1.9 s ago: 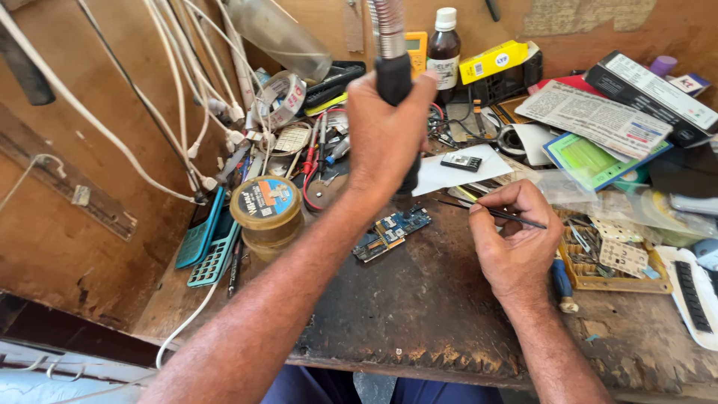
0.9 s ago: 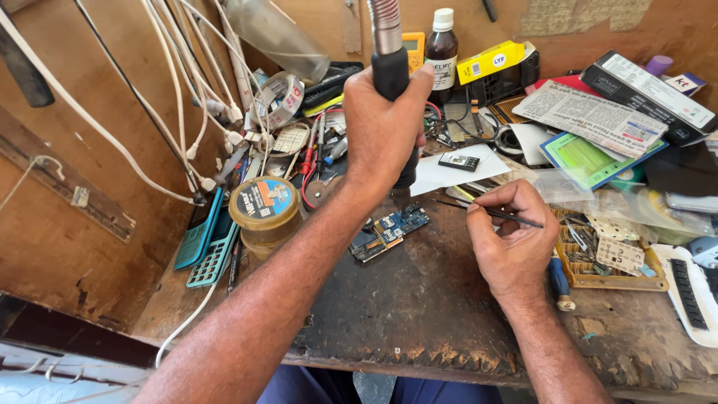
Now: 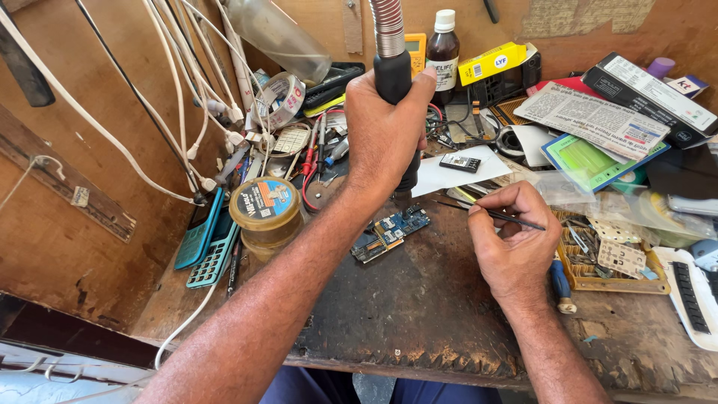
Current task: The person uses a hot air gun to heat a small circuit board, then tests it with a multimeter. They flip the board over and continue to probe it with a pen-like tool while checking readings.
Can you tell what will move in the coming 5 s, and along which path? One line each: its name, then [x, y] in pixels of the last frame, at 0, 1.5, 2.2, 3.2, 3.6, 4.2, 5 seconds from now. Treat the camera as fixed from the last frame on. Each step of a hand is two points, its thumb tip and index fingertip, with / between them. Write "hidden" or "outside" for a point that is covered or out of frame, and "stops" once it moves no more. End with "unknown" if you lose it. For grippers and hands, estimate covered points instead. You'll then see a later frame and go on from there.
black hot air gun with red hose: [397, 110] [399, 115] [396, 105] [382, 105] [334, 146] [258, 289] [218, 329]
left hand: [433, 70]/[423, 102] [434, 72]/[426, 103] [432, 61]/[422, 93] [419, 52]/[409, 102] [372, 78]/[366, 133] [260, 221]/[267, 265] [203, 271]/[214, 312]
right hand: [479, 207]/[484, 208] [479, 206]/[484, 207] [479, 207]/[484, 208] [480, 207]/[486, 207] [481, 209]/[486, 207] [464, 215]/[471, 213] [467, 209]/[475, 205]

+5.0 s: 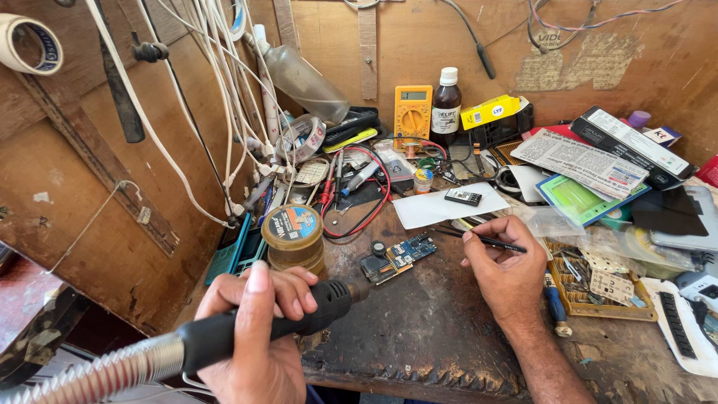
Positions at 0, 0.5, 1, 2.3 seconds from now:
black hot air gun with red hose: [265, 323] [295, 362] [287, 364] [400, 321]
black tweezers: [482, 239] [487, 245] [474, 250] [475, 263]
left hand: [255, 274]/[261, 309] [268, 345]/[280, 373] [268, 342]/[279, 367] [413, 347]/[358, 264]
right hand: [468, 236]/[476, 233] [479, 245]/[482, 239] [477, 255]/[481, 242] [422, 311]/[388, 323]

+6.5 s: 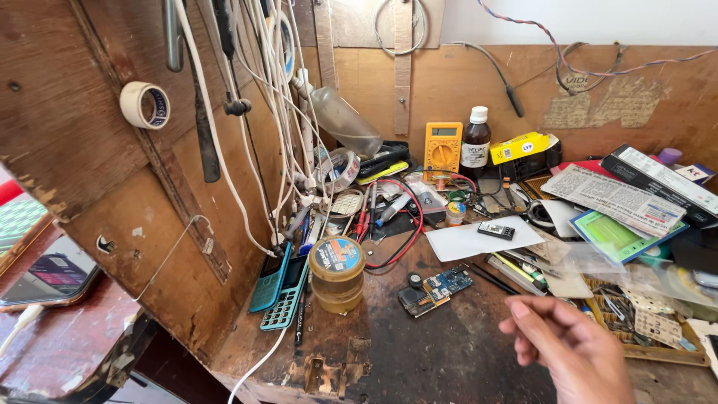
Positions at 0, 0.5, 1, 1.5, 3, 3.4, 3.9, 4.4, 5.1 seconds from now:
red multimeter probe: [363, 211] [363, 211] hidden hidden [444, 214] [443, 233] [484, 242] [493, 255] [480, 257]
black multimeter probe: [374, 206] [374, 206] hidden hidden [432, 214] [423, 216] [408, 243] [402, 255] [407, 257]
right hand: [524, 311]/[514, 304] [467, 242]/[467, 238] [483, 246]/[486, 243] [483, 247]/[485, 248] [455, 250]/[451, 245] [439, 245]/[447, 243] [483, 230]/[488, 219] [486, 258]/[488, 253] [466, 266]/[467, 262]

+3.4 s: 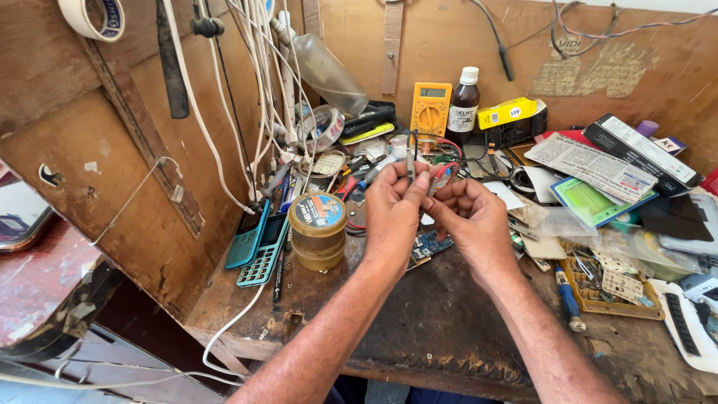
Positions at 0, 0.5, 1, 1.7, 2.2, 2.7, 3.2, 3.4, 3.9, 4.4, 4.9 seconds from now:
red multimeter probe: [431, 191] [472, 200] [478, 215] [465, 217] [487, 212] [483, 216] stops
black multimeter probe: [411, 172] [394, 198] [388, 211] [392, 214] [395, 217] stops
left hand: [424, 175]/[423, 169] [412, 200]/[407, 195] [396, 206]/[395, 205] [407, 215]/[395, 209] [409, 218]/[396, 209] [408, 220]/[393, 207] [407, 221]/[390, 208] [407, 221]/[393, 210] [404, 220]/[393, 210] [407, 221]/[395, 216] [407, 222]/[396, 217]
right hand: [426, 202]/[434, 200] [472, 187]/[478, 176] [471, 217]/[473, 213] [452, 224]/[453, 221] [471, 218]/[473, 213] [469, 218]/[473, 215] [468, 222]/[470, 219] stops

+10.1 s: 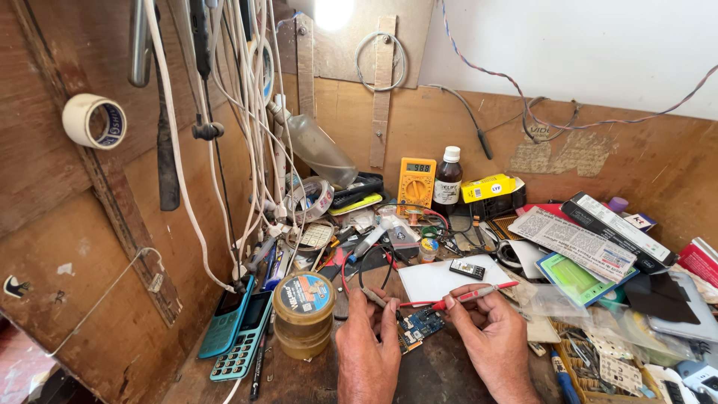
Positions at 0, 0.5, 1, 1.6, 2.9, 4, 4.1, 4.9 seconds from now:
red multimeter probe: [464, 297] [463, 298] [467, 291] [430, 266] [383, 297] stops
black multimeter probe: [380, 302] [380, 302] [375, 295] [420, 278] [463, 291] stops
left hand: [391, 305]/[380, 294] [389, 304]/[379, 293] [388, 298]/[378, 288] [439, 283]/[418, 272] [394, 302]/[377, 286] stops
right hand: [451, 302]/[453, 299] [451, 302]/[452, 298] [455, 296]/[456, 285] [439, 299]/[429, 285] [449, 297]/[450, 291] [447, 301]/[448, 295] stops

